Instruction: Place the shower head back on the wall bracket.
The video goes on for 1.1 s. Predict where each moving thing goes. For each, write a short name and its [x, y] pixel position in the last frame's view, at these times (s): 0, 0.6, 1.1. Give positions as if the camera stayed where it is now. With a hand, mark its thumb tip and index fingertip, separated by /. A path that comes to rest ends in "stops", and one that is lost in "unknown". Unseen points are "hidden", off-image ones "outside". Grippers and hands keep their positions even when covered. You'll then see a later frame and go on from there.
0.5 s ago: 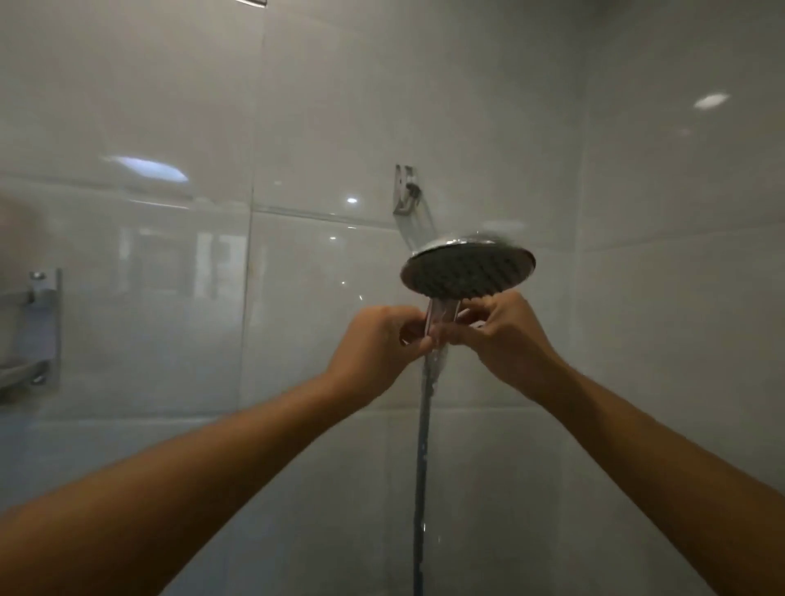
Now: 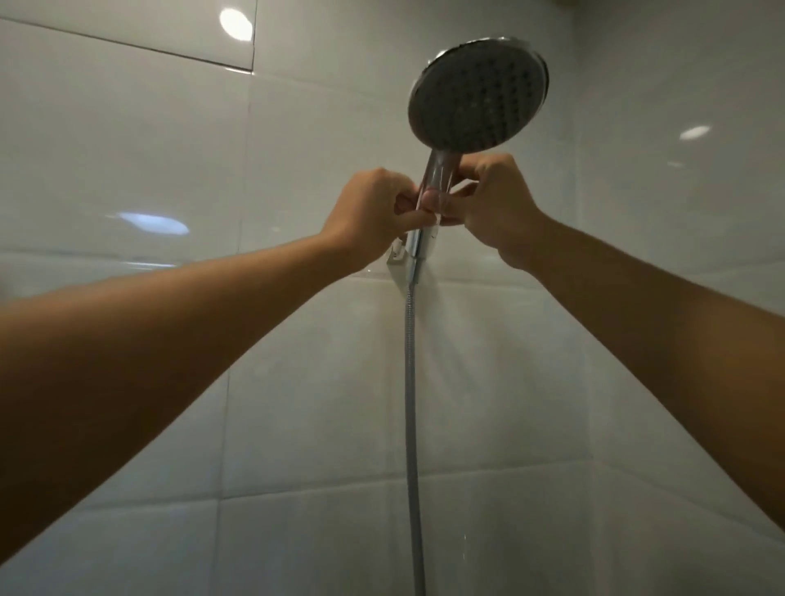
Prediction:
chrome shower head with hose: [467, 119] [476, 81] [461, 136]
left hand: [433, 214]/[419, 214] [429, 171]/[419, 168] [420, 209]/[413, 200]
right hand: [424, 194]/[432, 187] [420, 154]/[428, 142] [413, 196]/[420, 184]

